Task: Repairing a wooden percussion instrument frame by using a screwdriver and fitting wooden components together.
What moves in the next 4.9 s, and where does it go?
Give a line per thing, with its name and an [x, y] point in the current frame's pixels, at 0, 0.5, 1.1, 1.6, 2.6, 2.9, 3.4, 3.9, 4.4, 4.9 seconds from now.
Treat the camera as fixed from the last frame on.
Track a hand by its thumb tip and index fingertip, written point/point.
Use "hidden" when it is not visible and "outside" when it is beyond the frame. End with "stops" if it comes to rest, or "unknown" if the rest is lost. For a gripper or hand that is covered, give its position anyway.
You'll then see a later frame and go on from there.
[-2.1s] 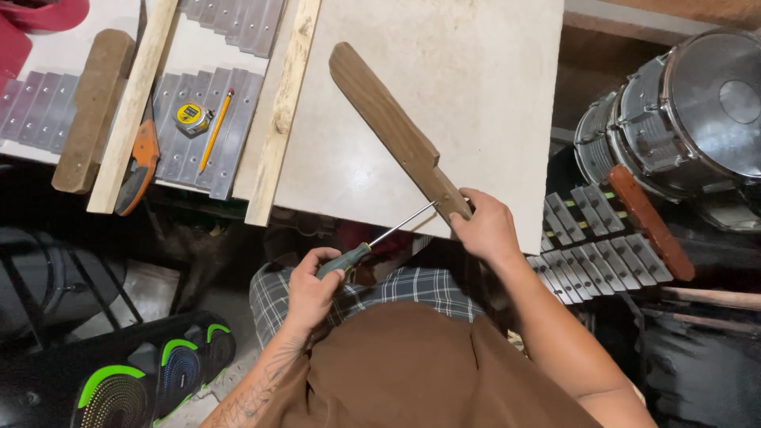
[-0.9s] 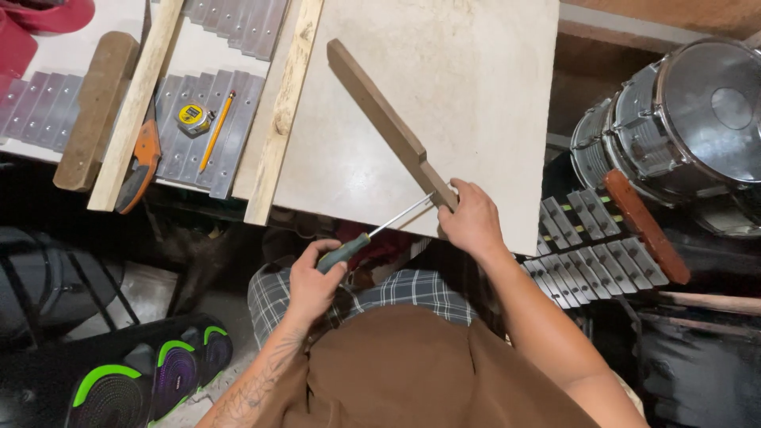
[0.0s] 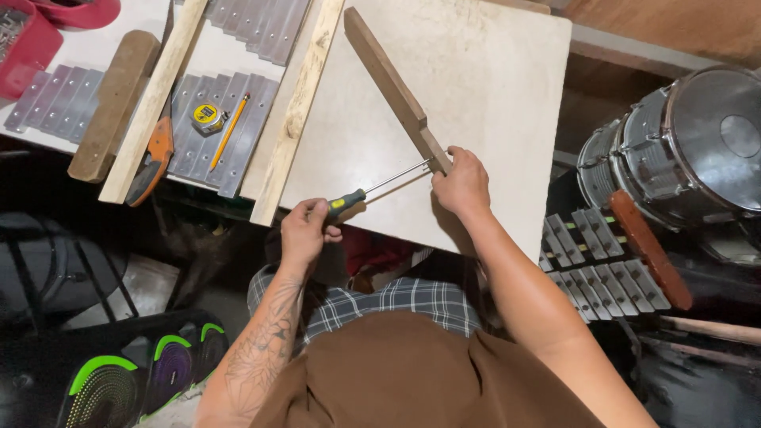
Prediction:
left hand: [323, 203]/[325, 203] [329, 211]/[318, 195] [324, 199]/[319, 195] [327, 209]/[315, 197] [339, 223]/[324, 200] [335, 212]/[335, 208] [318, 200]/[331, 210] [330, 219]/[339, 208] [326, 203]/[327, 207] [335, 222]/[333, 208]

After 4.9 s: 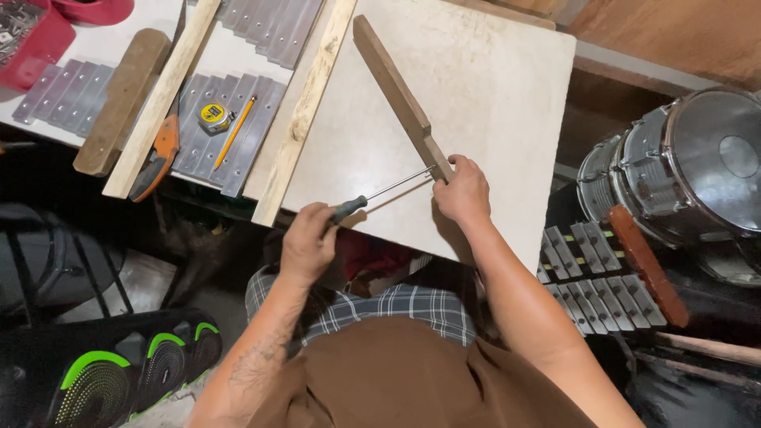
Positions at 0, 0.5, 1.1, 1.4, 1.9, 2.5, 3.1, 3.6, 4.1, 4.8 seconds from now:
left hand: [335, 224]/[334, 210] [333, 233]/[323, 205] [318, 203]/[323, 206] [327, 222]/[328, 202] [314, 199]/[327, 209] [320, 203]/[328, 210] [327, 212]/[321, 201] [333, 228]/[326, 199] [315, 203]/[323, 205] [315, 206]/[325, 214]

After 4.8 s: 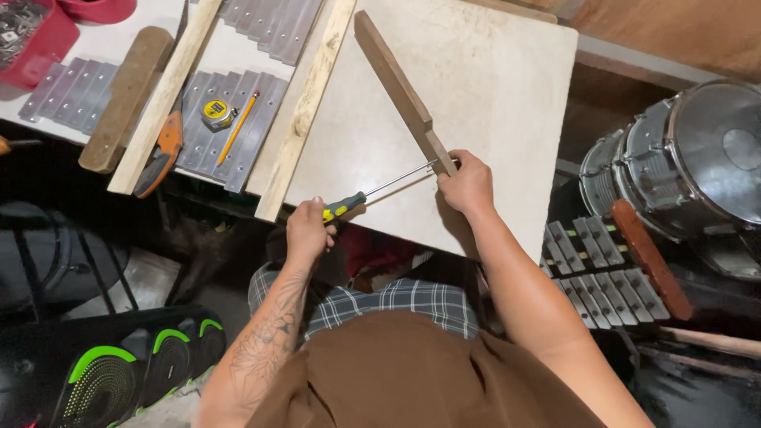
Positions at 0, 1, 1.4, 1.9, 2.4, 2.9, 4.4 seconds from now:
green and yellow screwdriver: [366, 195] [332, 203] stops
notched dark wooden frame piece: [428, 140] [417, 172] [418, 175] [421, 178] stops
left hand: [317, 201]/[327, 209] [289, 208]/[285, 202] [287, 213]/[275, 205] [279, 196]/[279, 207] [287, 202]/[274, 193] [292, 199]/[294, 200] [285, 193]/[288, 199]
right hand: [444, 178]/[450, 156] [426, 241]/[437, 202] [424, 242]/[435, 213] stops

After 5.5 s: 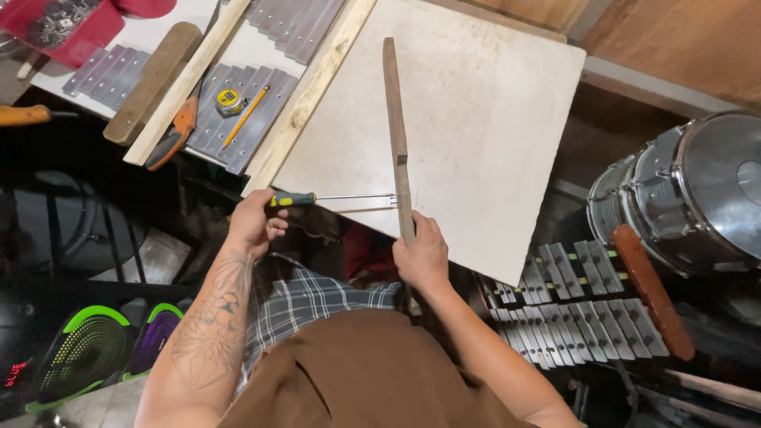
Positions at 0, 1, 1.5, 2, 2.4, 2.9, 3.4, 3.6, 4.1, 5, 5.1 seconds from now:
green and yellow screwdriver: [319, 197] [289, 203] [254, 160] [289, 151] stops
notched dark wooden frame piece: [402, 176] [396, 173] [404, 145] [404, 136] [415, 137] [424, 135] [429, 136] [416, 134] stops
pale wooden slat with knots: [312, 95] [312, 95] [312, 95] [312, 95] [312, 95] [312, 95] [312, 95] [312, 95] [319, 88] [377, 129] [370, 134]
left hand: [272, 190]/[276, 192] [270, 187]/[279, 227] [286, 190]/[271, 194] [313, 188]/[295, 183] [165, 183]/[154, 188] [191, 178]/[206, 195] [132, 178]/[154, 185] [120, 173]/[130, 182] [261, 187]/[268, 192] [261, 298]/[250, 297] [249, 293]/[236, 294]
right hand: [401, 241]/[415, 215] [399, 239]/[413, 212] [418, 206]/[427, 179] [414, 193]/[430, 171] [424, 190]/[441, 179] [438, 184]/[460, 174] [445, 182]/[465, 173] [409, 185]/[416, 163] [283, 209]/[290, 210] [353, 50]/[372, 67] [352, 41]/[370, 54]

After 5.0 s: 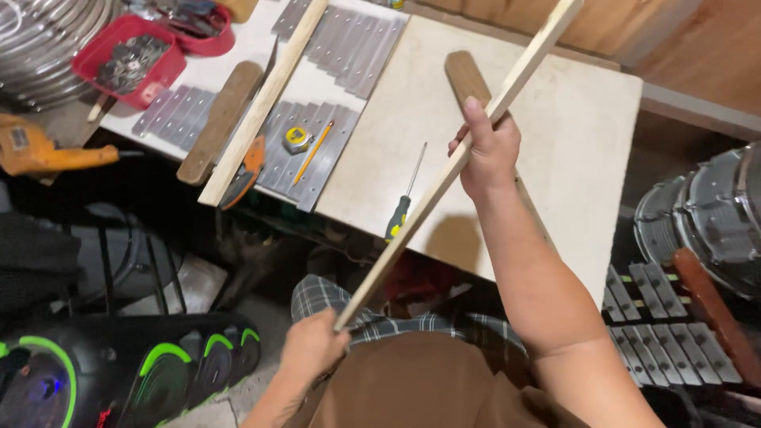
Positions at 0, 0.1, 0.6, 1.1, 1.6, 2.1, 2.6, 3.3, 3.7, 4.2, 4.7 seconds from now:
notched dark wooden frame piece: [509, 170] [509, 170] [509, 170] [509, 170] [509, 170] [509, 170] [507, 169] [513, 183] [521, 220] [512, 232] [509, 233]
pale wooden slat with knots: [457, 163] [452, 168] [417, 203] [481, 152] [502, 162] [474, 148] [460, 128] [408, 108] [471, 133] [549, 131] [577, 142]
left hand: [343, 332]/[330, 331] [328, 326]/[315, 328] [292, 319]/[280, 317] [384, 302]/[372, 299] [355, 257]/[346, 243] [424, 298]/[424, 276] [406, 230]/[388, 214] [385, 214]/[362, 193] [445, 200]/[459, 180] [544, 189]/[537, 160] [576, 212]/[566, 172]
right hand: [469, 99]/[477, 111] [477, 93]/[483, 101] [504, 133]/[493, 89] [422, 192]/[431, 205] [470, 199]/[480, 180] [444, 223]/[438, 214] [523, 226]/[551, 217] [550, 236]/[561, 217] [579, 268]/[578, 239] [565, 274]/[565, 255] [558, 275]/[555, 257]

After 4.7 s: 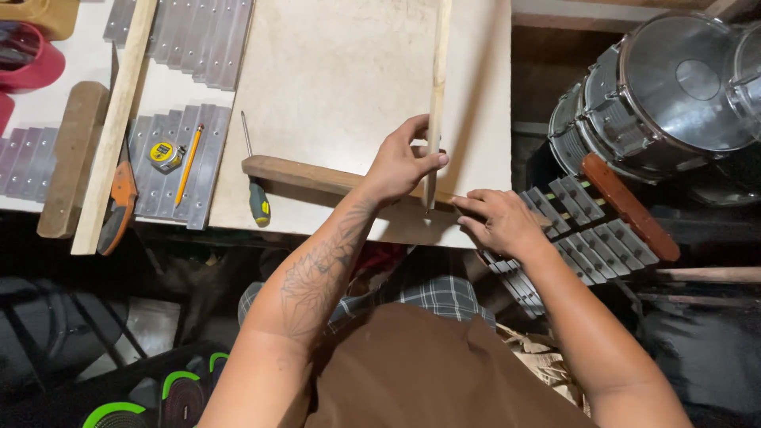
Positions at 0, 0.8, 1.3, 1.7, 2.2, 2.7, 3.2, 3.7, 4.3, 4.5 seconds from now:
notched dark wooden frame piece: [407, 193] [402, 190] [404, 194] [400, 192] [390, 194] [391, 195] [391, 195] [391, 195] [414, 186] [405, 197]
pale wooden slat with knots: [439, 83] [445, 74] [440, 76] [455, 73] [439, 73] [440, 78] [440, 78] [444, 76] [421, 79] [366, 77]
left hand: [447, 158]/[432, 117] [445, 152]/[433, 109] [450, 140]/[431, 117] [453, 161]/[447, 113] [438, 184]/[437, 144] [435, 191]/[437, 155] [434, 191]/[438, 158] [439, 185]/[440, 145] [393, 191]/[405, 146] [388, 181]/[389, 182]
right hand: [461, 220]/[455, 203] [457, 215]/[451, 200] [468, 225]/[457, 204] [453, 220]/[455, 205] [444, 220]/[448, 205] [449, 223]/[447, 203] [449, 225]/[447, 203] [449, 224]/[446, 201] [451, 245]/[470, 202] [420, 252]/[447, 227]

